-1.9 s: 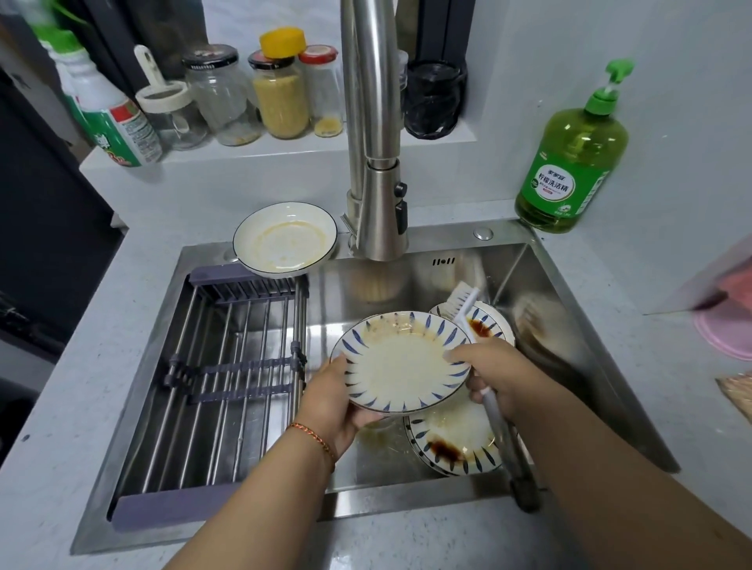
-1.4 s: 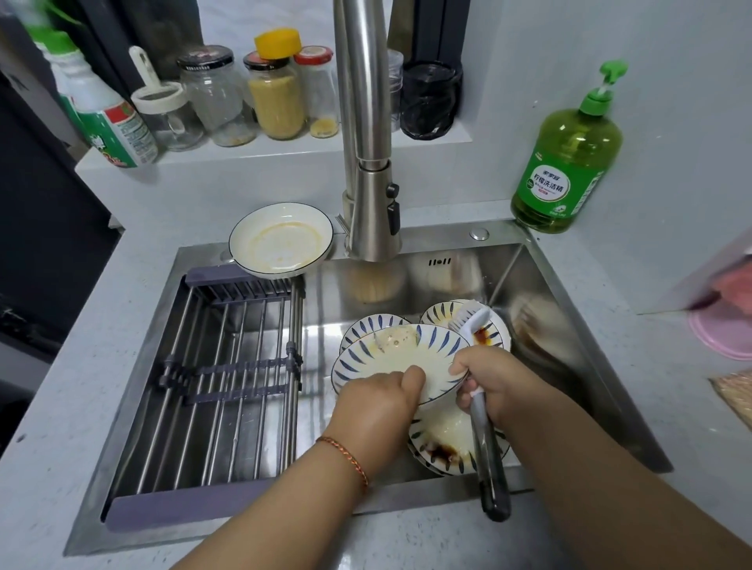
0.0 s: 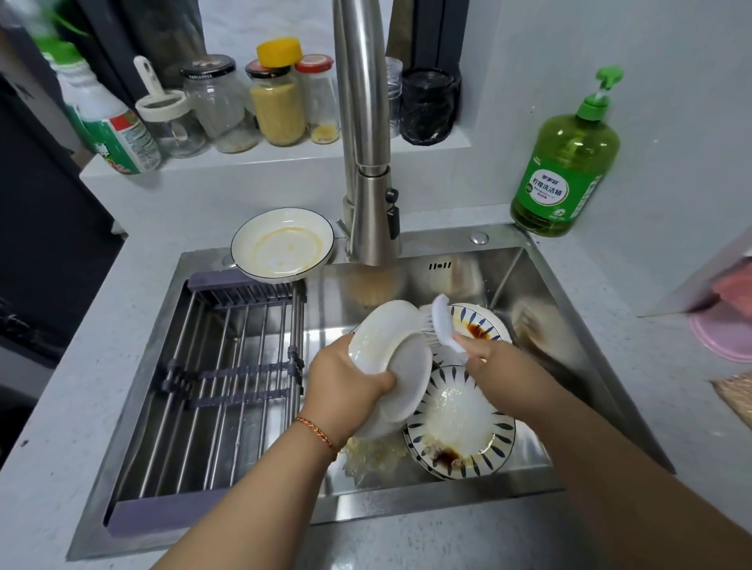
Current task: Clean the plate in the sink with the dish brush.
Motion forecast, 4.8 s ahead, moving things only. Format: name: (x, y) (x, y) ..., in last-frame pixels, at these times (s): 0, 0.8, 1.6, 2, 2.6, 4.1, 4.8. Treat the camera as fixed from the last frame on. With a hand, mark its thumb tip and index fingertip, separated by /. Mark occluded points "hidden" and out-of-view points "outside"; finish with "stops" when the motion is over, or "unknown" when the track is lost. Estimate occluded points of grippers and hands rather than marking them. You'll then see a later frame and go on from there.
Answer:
white dish brush with dark handle: (454, 344) (467, 332) (454, 335) (419, 334) (469, 358) (455, 331) (453, 372)
white plate with blue-striped rim: (390, 367) (402, 376) (391, 361) (393, 379) (399, 365) (396, 366) (367, 355)
left hand: (392, 374)/(383, 347) (401, 372)/(388, 337) (392, 364)/(385, 334) (394, 368)/(385, 339) (404, 381)/(377, 348) (400, 370)/(384, 334) (362, 352)/(345, 327)
right hand: (466, 350)/(449, 331) (440, 364)/(441, 323) (466, 344)/(445, 327) (440, 344)/(422, 319) (432, 362)/(440, 364) (476, 343)/(449, 314) (475, 380)/(448, 344)

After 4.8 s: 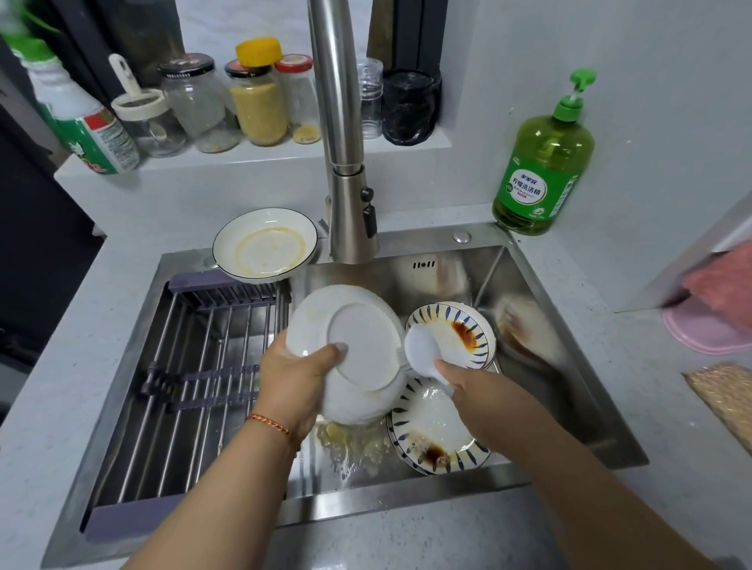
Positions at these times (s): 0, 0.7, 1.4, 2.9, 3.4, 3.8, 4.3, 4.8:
white dish brush with dark handle: (434, 369) (406, 378) (415, 390) (435, 357) (458, 357) (474, 373) (506, 381) (482, 386)
white plate with blue-striped rim: (348, 354) (346, 349) (309, 299) (265, 240) stops
blue-striped plate with dark sauce spot: (439, 422) (439, 422) (439, 422) (439, 422) (439, 422) (443, 413) (446, 418) (423, 388)
left hand: (343, 350)/(326, 326) (349, 348)/(329, 323) (314, 313)/(296, 292) (258, 284)/(272, 280) (362, 365)/(366, 358) (397, 404)/(406, 378) (418, 376)/(416, 377) (384, 373)/(392, 370)
right hand: (455, 376)/(430, 342) (434, 392)/(399, 349) (430, 398)/(414, 360) (447, 362)/(435, 327) (469, 364)/(456, 333) (487, 383)/(473, 350) (521, 388)/(504, 358) (500, 398)/(480, 361)

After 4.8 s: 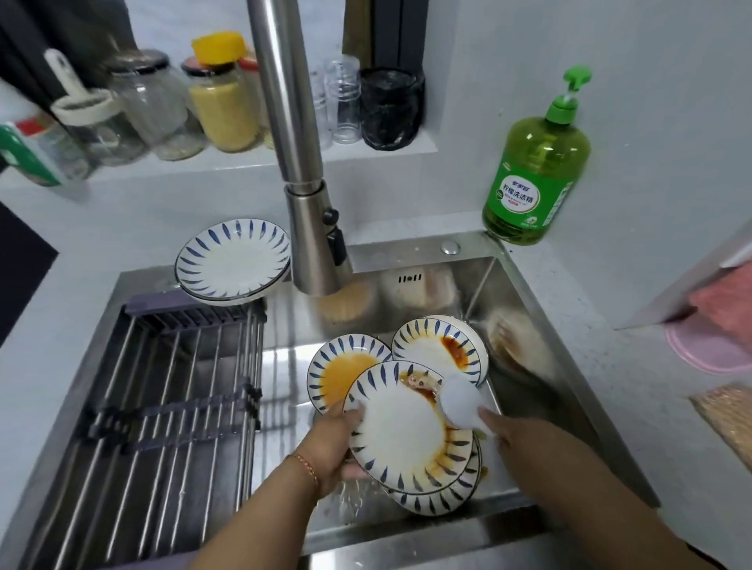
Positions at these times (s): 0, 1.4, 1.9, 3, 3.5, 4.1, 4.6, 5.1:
white dish brush with dark handle: (475, 420) (360, 407) (363, 439) (361, 430) (358, 446) (447, 387) (456, 383) (410, 388)
blue-striped plate with dark sauce spot: (409, 427) (368, 443) (364, 436) (365, 447) (362, 441) (366, 421) (378, 418) (351, 410)
left hand: (367, 405)/(375, 400) (313, 419)/(337, 412) (310, 421)/(328, 411) (316, 415)/(332, 409) (320, 423)/(323, 414) (313, 423)/(332, 410) (386, 522)/(377, 456) (359, 420)/(346, 382)
right hand: (495, 434)/(471, 389) (394, 419)/(367, 395) (398, 444)/(374, 426) (392, 436)/(375, 419) (389, 452)/(372, 434) (422, 416)/(435, 426) (440, 432)/(443, 423) (426, 394)/(407, 367)

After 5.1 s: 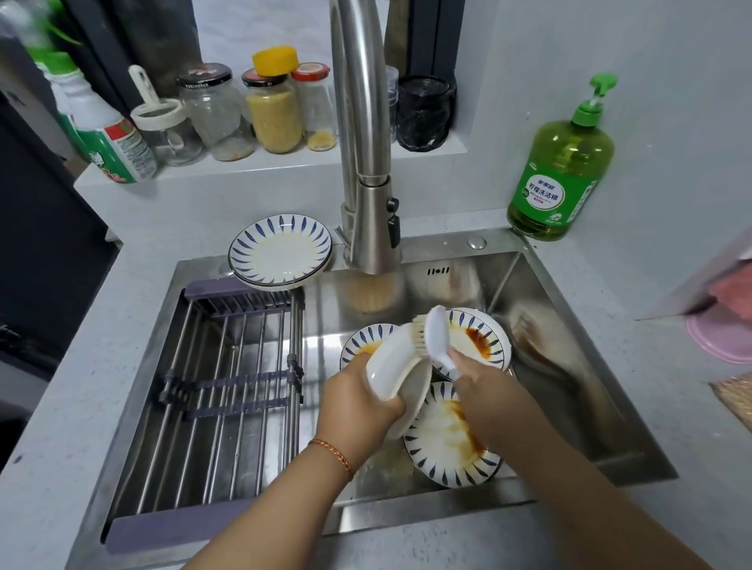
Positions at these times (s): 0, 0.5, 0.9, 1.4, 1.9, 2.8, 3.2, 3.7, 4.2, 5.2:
white dish brush with dark handle: (447, 362) (409, 376) (424, 370) (455, 391) (476, 342) (462, 340) (454, 350) (467, 382) (460, 339) (422, 344)
blue-striped plate with dark sauce spot: (397, 376) (401, 394) (396, 392) (380, 348) (412, 388) (392, 373) (382, 370) (394, 377) (410, 404) (388, 393)
left hand: (401, 388)/(388, 356) (412, 393)/(399, 367) (409, 392)/(398, 369) (378, 353)/(353, 335) (397, 380)/(380, 356) (395, 381)/(375, 363) (383, 373)/(361, 348) (404, 398)/(372, 363) (406, 409)/(398, 375) (394, 390)/(384, 361)
right hand: (462, 367)/(443, 345) (433, 394)/(408, 343) (444, 375)/(421, 342) (438, 367)/(429, 383) (449, 363)/(450, 335) (479, 346)/(462, 331) (468, 358)/(448, 340) (427, 377)/(432, 385) (435, 387)/(438, 334) (443, 356)/(418, 330)

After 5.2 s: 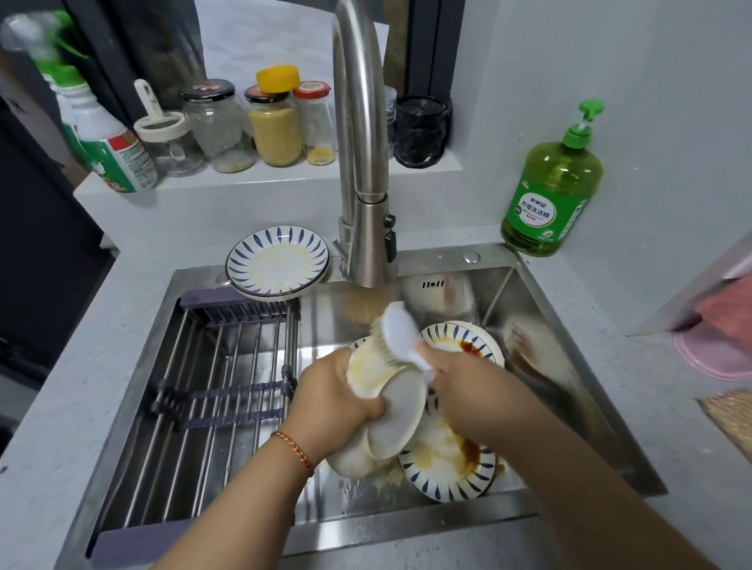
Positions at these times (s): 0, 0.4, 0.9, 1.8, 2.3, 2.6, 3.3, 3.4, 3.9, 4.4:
white dish brush with dark handle: (416, 357) (449, 399) (431, 372) (430, 398) (404, 424) (429, 401) (436, 398) (436, 396) (447, 393) (446, 398)
blue-striped plate with dark sauce spot: (382, 405) (364, 367) (374, 379) (354, 383) (333, 366) (336, 372) (258, 249) (263, 251) (276, 258) (276, 255)
left hand: (388, 403)/(378, 374) (358, 373)/(341, 346) (374, 375)/(349, 347) (348, 379)/(325, 353) (320, 360)/(300, 344) (331, 361)/(304, 344) (270, 270)/(267, 258) (270, 274)/(273, 261) (279, 295)/(291, 285) (280, 307)/(306, 268)
right hand: (437, 369)/(412, 343) (457, 407)/(443, 395) (451, 393)/(434, 341) (451, 401)/(428, 365) (429, 436)/(404, 392) (445, 407)/(432, 365) (444, 401)/(436, 363) (444, 401)/(436, 364) (453, 400)/(447, 361) (451, 405)/(442, 369)

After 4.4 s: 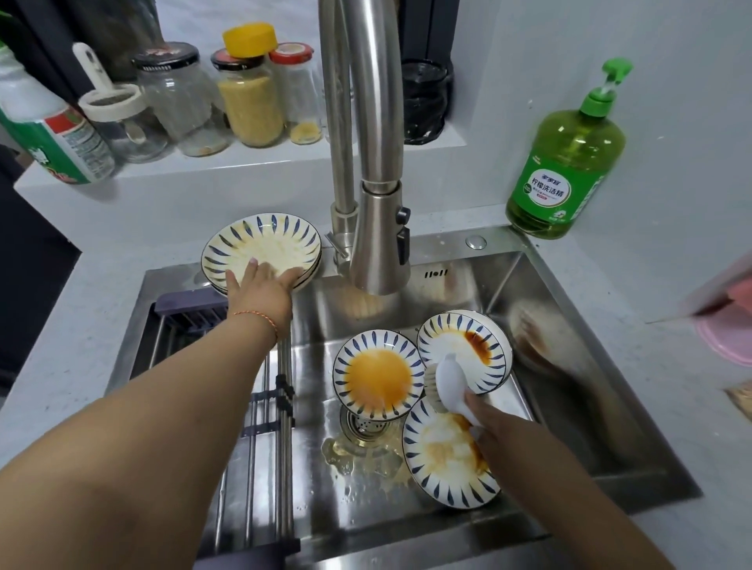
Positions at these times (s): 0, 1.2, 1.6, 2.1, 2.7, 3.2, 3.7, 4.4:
white dish brush with dark handle: (463, 407) (554, 402) (553, 397) (497, 426) (406, 442) (420, 461) (396, 418) (394, 430)
blue-striped plate with brown sauce smear: (452, 451) (464, 447) (471, 447) (429, 426) (412, 424) (411, 431) (425, 443) (417, 446)
left hand: (269, 309)/(296, 263) (414, 443)/(406, 440) (430, 449)/(431, 465) (388, 458)/(399, 440) (357, 419)/(394, 420) (350, 416)/(388, 418) (358, 416)/(381, 404) (352, 418)/(378, 408)
right hand: (470, 415)/(457, 373) (566, 418)/(550, 383) (566, 413)/(545, 374) (513, 434)/(493, 401) (445, 446)/(418, 424) (461, 463)/(427, 437) (431, 424)/(400, 391) (425, 435)/(393, 403)

